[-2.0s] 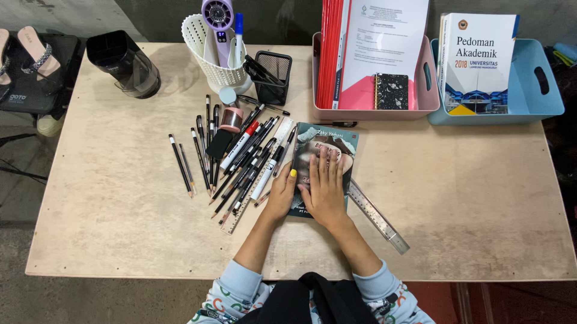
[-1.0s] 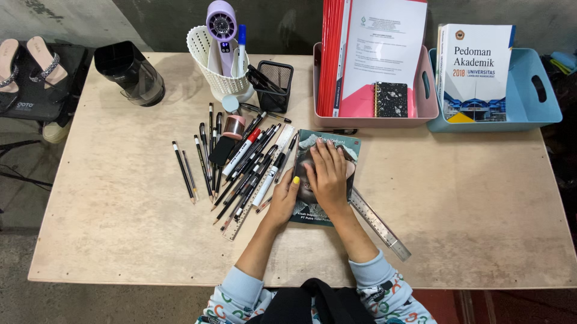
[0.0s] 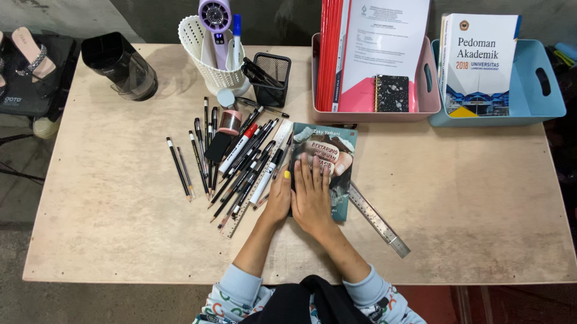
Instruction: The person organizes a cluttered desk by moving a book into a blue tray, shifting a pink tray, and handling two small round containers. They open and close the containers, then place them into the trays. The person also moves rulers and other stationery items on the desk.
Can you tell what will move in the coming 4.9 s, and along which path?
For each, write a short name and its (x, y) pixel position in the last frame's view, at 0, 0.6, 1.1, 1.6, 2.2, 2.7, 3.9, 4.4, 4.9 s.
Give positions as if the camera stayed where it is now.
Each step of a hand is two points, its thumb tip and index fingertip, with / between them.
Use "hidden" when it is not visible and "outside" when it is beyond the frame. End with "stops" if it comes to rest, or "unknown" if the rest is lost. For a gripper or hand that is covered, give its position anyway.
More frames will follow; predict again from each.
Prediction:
left hand: (286, 172)/(296, 159) (294, 175)/(299, 163) (290, 177)/(297, 160) (291, 178)/(299, 162) (292, 174)/(299, 161) (290, 175)/(298, 160) (297, 175)/(300, 162) (295, 183)/(298, 168) (289, 179)/(293, 165)
right hand: (292, 190)/(300, 162) (323, 163)/(343, 141) (295, 180)/(300, 153) (322, 164)/(341, 142) (299, 176)/(307, 149) (305, 172)/(319, 145) (303, 170)/(320, 143) (323, 173)/(359, 145) (340, 173)/(347, 152)

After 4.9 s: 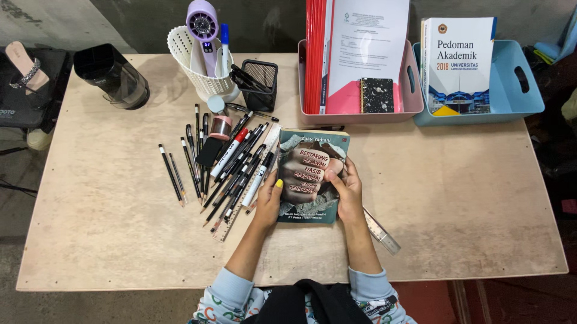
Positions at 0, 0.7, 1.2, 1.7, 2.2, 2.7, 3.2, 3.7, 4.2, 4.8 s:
clear plastic ruler: (372, 224) (372, 224) (372, 224) (366, 203) (358, 195) stops
left hand: (281, 181)/(284, 167) (287, 182)/(288, 168) (300, 189)/(291, 165) stops
right hand: (329, 173)/(337, 153) (331, 172)/(339, 152) (330, 170)/(340, 153) (326, 172)/(342, 155) (326, 176)/(340, 155) (324, 164)/(334, 150) (299, 156)/(307, 157) (324, 150)/(333, 157) (294, 162)/(308, 159) (305, 157)/(313, 149)

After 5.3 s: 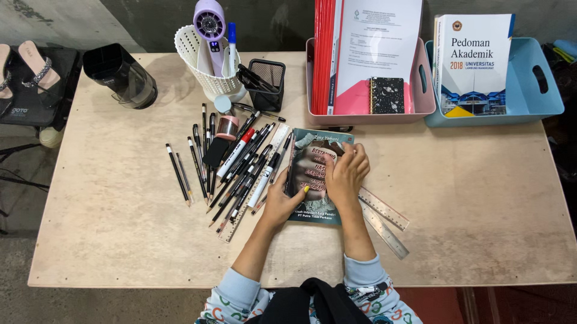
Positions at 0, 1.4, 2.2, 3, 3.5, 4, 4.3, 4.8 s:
teal paperback book with a fist on the cover: (320, 176) (321, 182) (319, 182) (314, 182) (315, 182) (314, 181) (321, 179) (398, 152)
left hand: (306, 190)/(297, 164) (298, 188)/(295, 167) (289, 181)/(295, 169) (280, 180)/(289, 168) (283, 179)/(289, 168) (289, 182)/(290, 168) (296, 183)/(292, 165) (350, 168)/(350, 150)
right hand: (325, 157)/(345, 143) (300, 179)/(312, 148) (300, 188)/(310, 159) (345, 176)/(333, 167) (347, 174)/(332, 170) (345, 173)/(331, 167) (338, 176)/(335, 162) (399, 167)/(398, 159)

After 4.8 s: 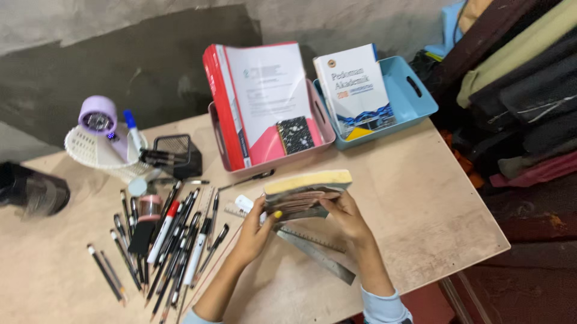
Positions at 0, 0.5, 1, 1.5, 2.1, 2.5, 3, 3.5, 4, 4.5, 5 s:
teal paperback book with a fist on the cover: (305, 196) (331, 183) (377, 116) (366, 96) stops
left hand: (277, 214)/(273, 196) (308, 195)/(306, 178) (360, 138)/(350, 119) (369, 99)/(351, 75) (370, 108)/(357, 80) (366, 109)/(354, 81) (281, 203)/(284, 179) (192, 263)/(172, 243) (187, 262)/(170, 245) (187, 261)/(171, 244) (187, 262)/(184, 247)
right hand: (322, 200)/(320, 192) (349, 188)/(351, 178) (400, 124)/(408, 110) (395, 92)/(406, 77) (388, 93)/(397, 82) (384, 95)/(393, 89) (337, 132)/(342, 115) (214, 257)/(209, 227) (202, 261)/(199, 230) (205, 260)/(200, 229) (221, 239)/(218, 221)

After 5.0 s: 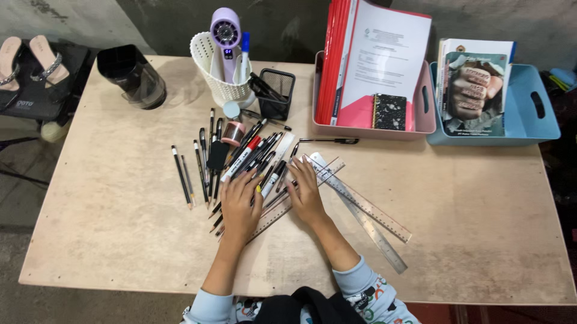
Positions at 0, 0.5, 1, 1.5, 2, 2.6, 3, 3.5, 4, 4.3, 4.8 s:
pink plastic tray with red folders: (374, 103) (374, 103) (370, 101) (376, 127) (407, 180) (478, 230) (508, 223) (518, 212) (525, 212) (526, 212) (516, 200)
blue plastic tray: (492, 107) (492, 107) (492, 107) (492, 107) (492, 107) (492, 107) (492, 107) (481, 102) (467, 106) (437, 104) (379, 100)
left hand: (258, 190)/(259, 175) (317, 125)/(300, 111) (316, 124)/(313, 103) (313, 153)/(310, 126) (334, 203)/(333, 171) (399, 230)/(405, 199) (438, 222)/(436, 201) (447, 146)/(457, 124) (425, 119)/(424, 117) (390, 115)/(393, 111) (326, 124)/(337, 115)
right hand: (288, 182)/(291, 164) (380, 139)/(390, 141) (386, 130)/(403, 121) (392, 162)/(417, 149) (421, 225)/(462, 214) (481, 275)/(519, 280) (531, 268)/(576, 277) (429, 214)/(459, 206) (439, 217)/(447, 221) (440, 216)/(448, 219) (433, 200)/(435, 204)

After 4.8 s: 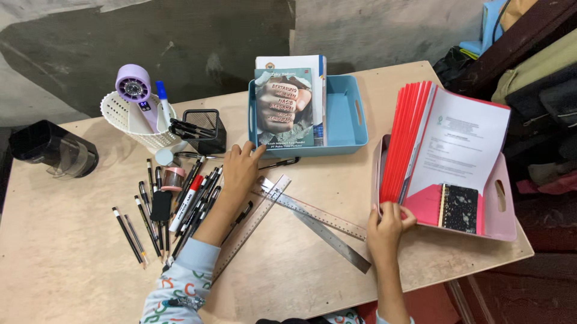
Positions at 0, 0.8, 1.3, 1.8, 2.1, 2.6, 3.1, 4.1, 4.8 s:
pink plastic tray with red folders: (444, 192) (412, 112) (396, 92) (400, 94) (389, 105) stops
blue plastic tray: (307, 117) (298, 122) (290, 118) (296, 120) stops
small round pink container: (173, 178) (173, 178) (173, 178) (173, 178) (173, 178) (173, 178) (179, 188) (240, 206) (252, 198)
white perforated basket holding a purple fan: (142, 124) (142, 124) (142, 124) (142, 124) (142, 124) (142, 124) (142, 124) (142, 124) (141, 140)
left hand: (255, 157)/(263, 147) (261, 164)/(255, 153) (266, 162)/(254, 160) (269, 163)/(257, 155) (254, 189)/(253, 166) (158, 217)/(144, 209) (166, 205)/(143, 199) (201, 229)/(186, 186) (151, 157)/(150, 150)
right hand: (373, 208)/(376, 211) (353, 142)/(362, 148) (350, 131)/(357, 134) (354, 127)/(359, 131) (357, 126)/(368, 114) (199, 225)/(197, 207) (186, 236)/(181, 218) (225, 222)/(228, 202) (236, 207)/(241, 189)

